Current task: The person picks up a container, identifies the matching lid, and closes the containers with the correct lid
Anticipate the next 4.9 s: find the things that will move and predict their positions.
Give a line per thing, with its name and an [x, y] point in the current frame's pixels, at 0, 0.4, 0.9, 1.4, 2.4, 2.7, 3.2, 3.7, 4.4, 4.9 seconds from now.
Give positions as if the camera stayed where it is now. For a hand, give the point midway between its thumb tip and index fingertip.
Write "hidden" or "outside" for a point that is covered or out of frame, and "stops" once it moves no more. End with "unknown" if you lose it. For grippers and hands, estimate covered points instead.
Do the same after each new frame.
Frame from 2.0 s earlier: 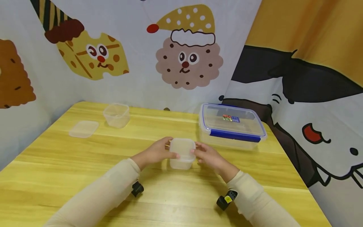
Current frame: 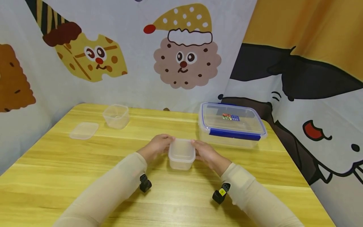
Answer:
small translucent container with lid: [181, 154] [182, 154] [182, 154] [181, 154] [175, 145] [175, 140] [173, 131] [170, 124] [169, 121] [169, 120]
left hand: [176, 139] [170, 144] [170, 151] [171, 154] [166, 144] [165, 139] [163, 129] [161, 123] [161, 119] [161, 117]
right hand: [192, 143] [196, 148] [196, 154] [193, 156] [186, 146] [186, 141] [185, 133] [181, 126] [180, 121] [180, 120]

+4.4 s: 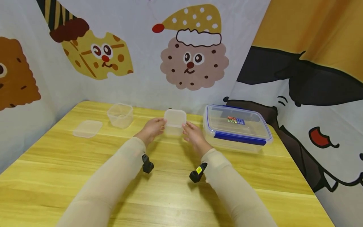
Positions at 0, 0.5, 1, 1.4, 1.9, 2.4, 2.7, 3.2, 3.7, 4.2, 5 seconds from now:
left hand: [166, 120] [166, 118] [166, 116] [167, 117] [167, 119] [165, 119] [161, 120] [154, 121] [145, 118] [135, 111] [108, 106]
right hand: [185, 122] [185, 121] [185, 120] [185, 120] [185, 121] [186, 121] [187, 122] [187, 123] [185, 120] [180, 114] [165, 109]

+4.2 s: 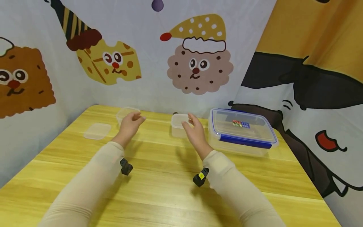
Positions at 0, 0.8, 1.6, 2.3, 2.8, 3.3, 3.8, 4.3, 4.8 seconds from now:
small open translucent container: [126, 117] [126, 117] [126, 117] [126, 117] [128, 118] [129, 120] [132, 120] [136, 118] [145, 118]
left hand: [143, 114] [118, 109] [113, 113] [115, 114] [117, 117] [118, 119] [121, 117] [126, 115] [134, 115]
right hand: [186, 117] [172, 112] [163, 116] unknown

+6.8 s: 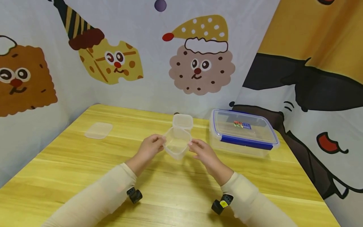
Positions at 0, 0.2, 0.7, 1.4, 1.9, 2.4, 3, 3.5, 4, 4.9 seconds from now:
small open translucent container: [178, 143] [180, 145] [184, 151] [186, 157] [187, 159] [187, 159] [187, 159] [187, 158] [187, 159] [190, 159]
left hand: [166, 140] [168, 142] [173, 148] [176, 154] [178, 156] [176, 151] [180, 144] [181, 146] stops
right hand: [191, 142] [193, 145] [197, 150] [200, 155] [201, 157] [203, 157] [202, 159] [200, 158] [200, 157] [202, 153]

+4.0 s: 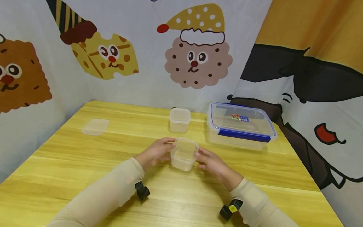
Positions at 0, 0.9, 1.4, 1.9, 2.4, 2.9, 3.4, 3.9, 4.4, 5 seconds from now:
left hand: [177, 143] [179, 144] [180, 144] [180, 144] [170, 141] [155, 131] [132, 117] [112, 112] [104, 112] [93, 113]

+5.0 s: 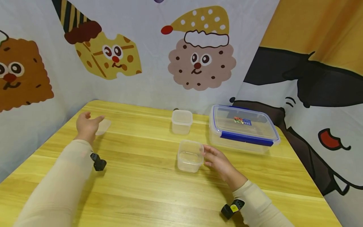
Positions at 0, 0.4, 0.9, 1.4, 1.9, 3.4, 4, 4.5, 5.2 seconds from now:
small translucent square lid: [103, 127] [103, 127] [103, 127] [103, 127] [98, 125] stops
left hand: [95, 113] [90, 116] [85, 121] unknown

